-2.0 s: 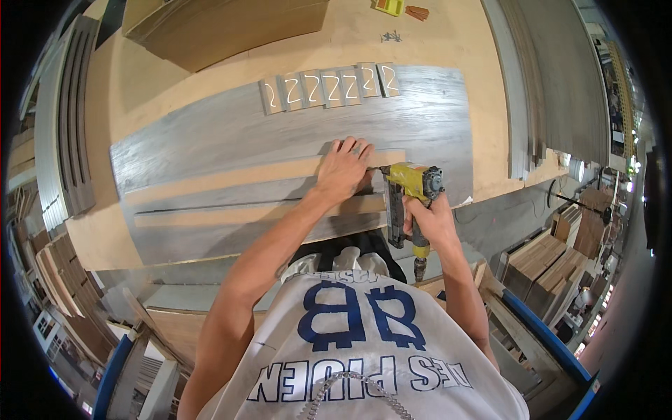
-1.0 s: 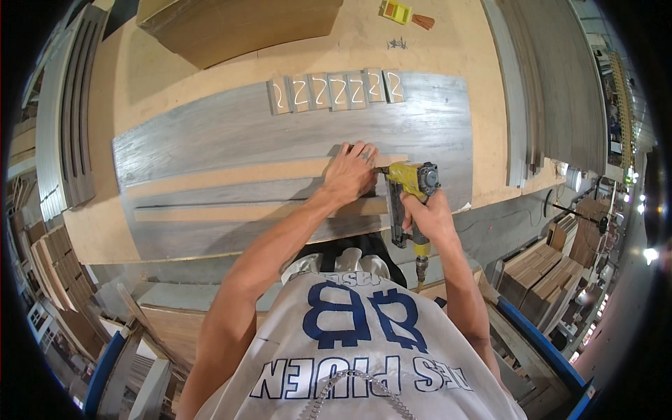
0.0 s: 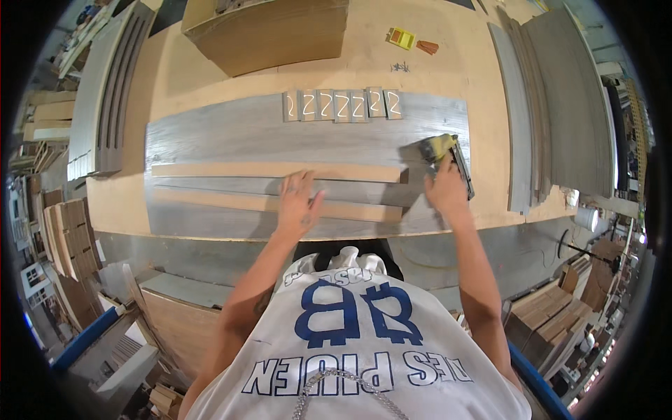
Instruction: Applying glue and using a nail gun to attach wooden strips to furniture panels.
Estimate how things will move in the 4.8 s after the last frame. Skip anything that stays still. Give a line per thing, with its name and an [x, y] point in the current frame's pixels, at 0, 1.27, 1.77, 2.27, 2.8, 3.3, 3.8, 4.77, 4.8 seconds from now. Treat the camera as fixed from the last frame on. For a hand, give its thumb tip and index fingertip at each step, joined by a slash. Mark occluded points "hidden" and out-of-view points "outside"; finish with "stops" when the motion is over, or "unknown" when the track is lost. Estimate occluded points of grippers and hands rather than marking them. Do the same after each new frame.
long grey laminated wooden strip: [275, 170] [274, 181] [273, 182] [221, 193] [256, 199] [249, 166] [257, 186] [240, 187] [239, 187]
long grey laminated wooden strip: [271, 204] [272, 198] [273, 198] [228, 201] [262, 205] [266, 182] [268, 193] [252, 192] [251, 192]
left hand: [322, 194]/[313, 172] [163, 170]/[165, 170] [158, 171]/[160, 174] [98, 215]/[105, 192] [113, 199]/[117, 185] [135, 169]/[137, 163] [167, 187]/[164, 165] [167, 164]/[166, 143] [166, 158]/[163, 137]
right hand: [429, 179]/[445, 160] [410, 213]/[419, 200] [405, 202]/[407, 194] [510, 230]/[503, 211] [472, 226]/[463, 223] [431, 182]/[438, 177] [389, 201]/[396, 177] [358, 252]/[364, 233] [350, 255]/[356, 239]

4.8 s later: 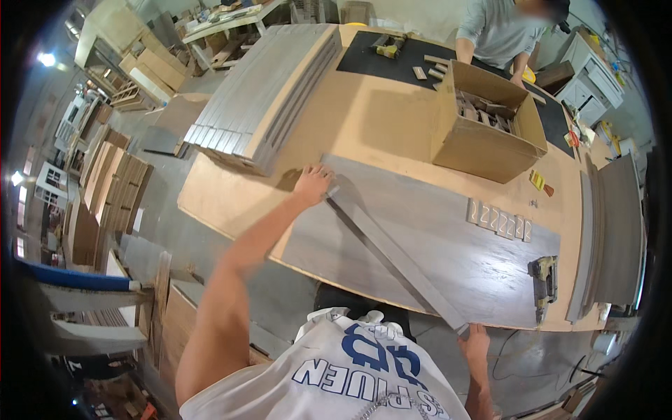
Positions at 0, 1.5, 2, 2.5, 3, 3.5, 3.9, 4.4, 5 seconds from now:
long grey laminated wooden strip: [399, 257] [259, 132] [224, 101] [228, 92] [225, 82] [226, 89] [221, 93] [223, 92] hidden
long grey laminated wooden strip: [394, 265] [277, 137] [240, 106] [242, 97] [239, 87] [240, 94] [236, 97] [238, 96] hidden
left hand: [324, 196]/[332, 175] [242, 145]/[266, 157] [244, 85]/[245, 86] [248, 85]/[249, 83] [244, 90]/[244, 81] [238, 76]/[243, 83] [217, 118]/[223, 122] [200, 141]/[206, 140] [134, 117]/[144, 117]
right hand: [459, 339]/[470, 326] [249, 267]/[273, 265] [195, 146]/[207, 148] [197, 136]/[209, 137] [194, 139]/[208, 139] [202, 137]/[216, 138] [205, 139]/[218, 139] [207, 137]/[222, 139] [219, 256]/[227, 262]

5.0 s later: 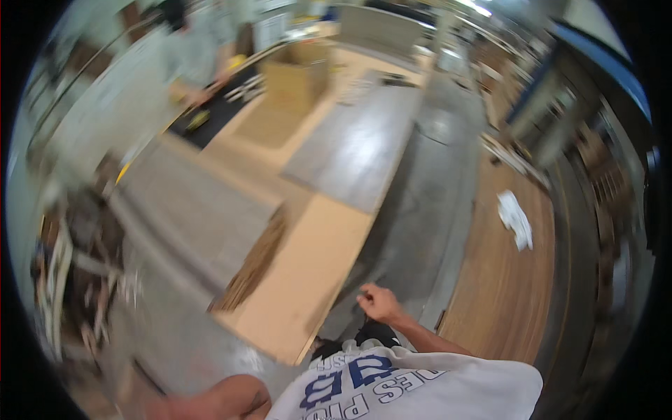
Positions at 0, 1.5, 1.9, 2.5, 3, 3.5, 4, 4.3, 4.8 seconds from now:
long grey strip with tan underside: hidden [392, 52] [392, 52] [379, 55] [380, 56] [409, 64] [394, 106] [383, 121] [372, 123]
long grey strip with tan underside: hidden [394, 50] [394, 50] [382, 52] [382, 54] [410, 66] [396, 120] [383, 137] [376, 143]
left hand: [142, 372]/[150, 355] [410, 45]/[407, 49] [422, 40]/[414, 44] [447, 46]/[435, 53] [408, 67]/[406, 76] [391, 66]/[399, 68] [351, 139]/[348, 154] [345, 167]/[349, 194] [352, 150]/[341, 148]
right hand: [362, 293]/[367, 286] [433, 129]/[432, 131] [424, 100]/[422, 102] [404, 80]/[407, 74] [406, 82]/[408, 73] [459, 97]/[454, 91] [416, 86]/[414, 96] [389, 89]/[393, 100] [385, 100]/[378, 95]

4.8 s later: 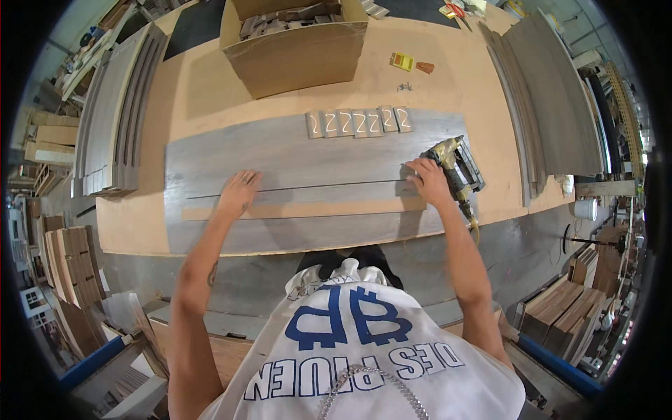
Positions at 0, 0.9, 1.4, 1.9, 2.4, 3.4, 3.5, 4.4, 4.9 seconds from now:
long grey strip with tan underside: [310, 192] [285, 192] [304, 191] [311, 196] [318, 198] [329, 200] stops
long grey strip with tan underside: [310, 209] [291, 205] [307, 207] [311, 211] [318, 212] [330, 214] stops
small grey block with glue: [403, 119] [403, 119] [403, 119] [403, 119] [403, 119] [403, 119] [403, 119] [453, 180] [438, 199]
left hand: [260, 189]/[260, 173] [273, 200]/[273, 187] [211, 200]/[204, 193] [192, 203]/[189, 204] [192, 212]/[190, 218] [293, 172]/[285, 163] [312, 168]/[305, 157] [445, 183]/[441, 163] [422, 207]/[412, 193]
right hand: [409, 180]/[410, 164] [406, 195]/[412, 188] [430, 195]/[435, 184] [427, 201]/[434, 191] [431, 189]/[438, 186] [424, 153]/[437, 131] [403, 147]/[418, 122] [454, 204]/[467, 168] [451, 201]/[440, 210]

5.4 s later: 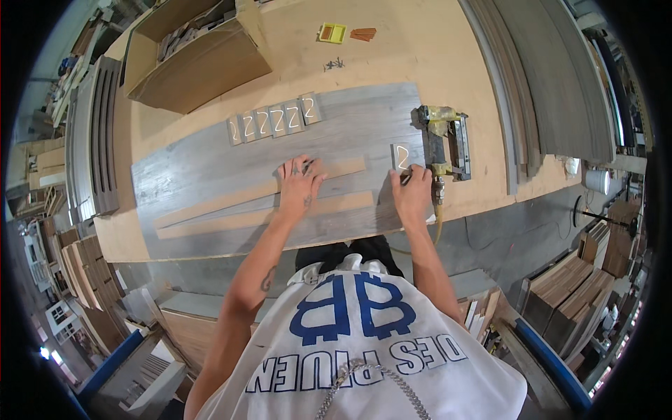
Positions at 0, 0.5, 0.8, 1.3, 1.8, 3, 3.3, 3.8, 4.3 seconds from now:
small grey block with glue: [401, 159] [399, 166] [378, 193] [379, 196] [380, 196] [375, 210] [377, 209] stops
left hand: [325, 182]/[317, 161] [346, 215]/[337, 192] [347, 223]/[342, 198] [349, 213]/[345, 190] [352, 213]/[348, 190] [360, 209]/[358, 186] [362, 209]/[360, 187] [361, 208]/[360, 185] [364, 207]/[367, 185]
right hand: [393, 176]/[413, 167] [389, 188]/[410, 175] [389, 209]/[395, 190] [378, 209]/[375, 187] [378, 209]/[374, 184] [367, 215]/[371, 197] [368, 214]/[372, 196] [367, 212]/[372, 194] [373, 211]/[375, 199]

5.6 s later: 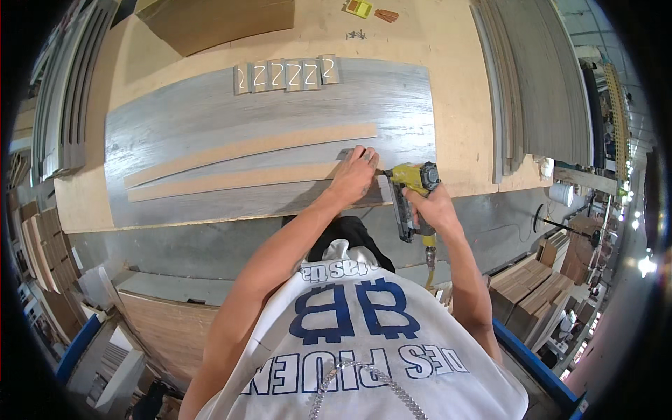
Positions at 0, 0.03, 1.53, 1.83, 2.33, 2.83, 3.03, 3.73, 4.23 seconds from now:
yellow pneumatic nail gun: [413, 191] [412, 191] [417, 196] [394, 193] [382, 191] [379, 175] [380, 172] [439, 157] [439, 157]
small grey block with glue: [377, 172] [377, 173] [374, 189] [358, 184] [355, 183] [358, 173] [358, 171] [387, 167] [387, 167]
left hand: [368, 177]/[375, 158] [367, 177]/[375, 158] [354, 183]/[350, 159] [350, 180]/[351, 158] [348, 180]/[355, 160] [353, 182]/[354, 162] [354, 181]/[356, 159] [325, 149]/[323, 127] [320, 150]/[320, 128]
right hand: [407, 191]/[410, 195] [406, 191]/[408, 197] [410, 197]/[415, 209] [386, 196]/[391, 206] [380, 196]/[388, 212] [381, 180]/[388, 194] [379, 178]/[388, 191] [340, 94]/[352, 58] [386, 127]/[409, 89]

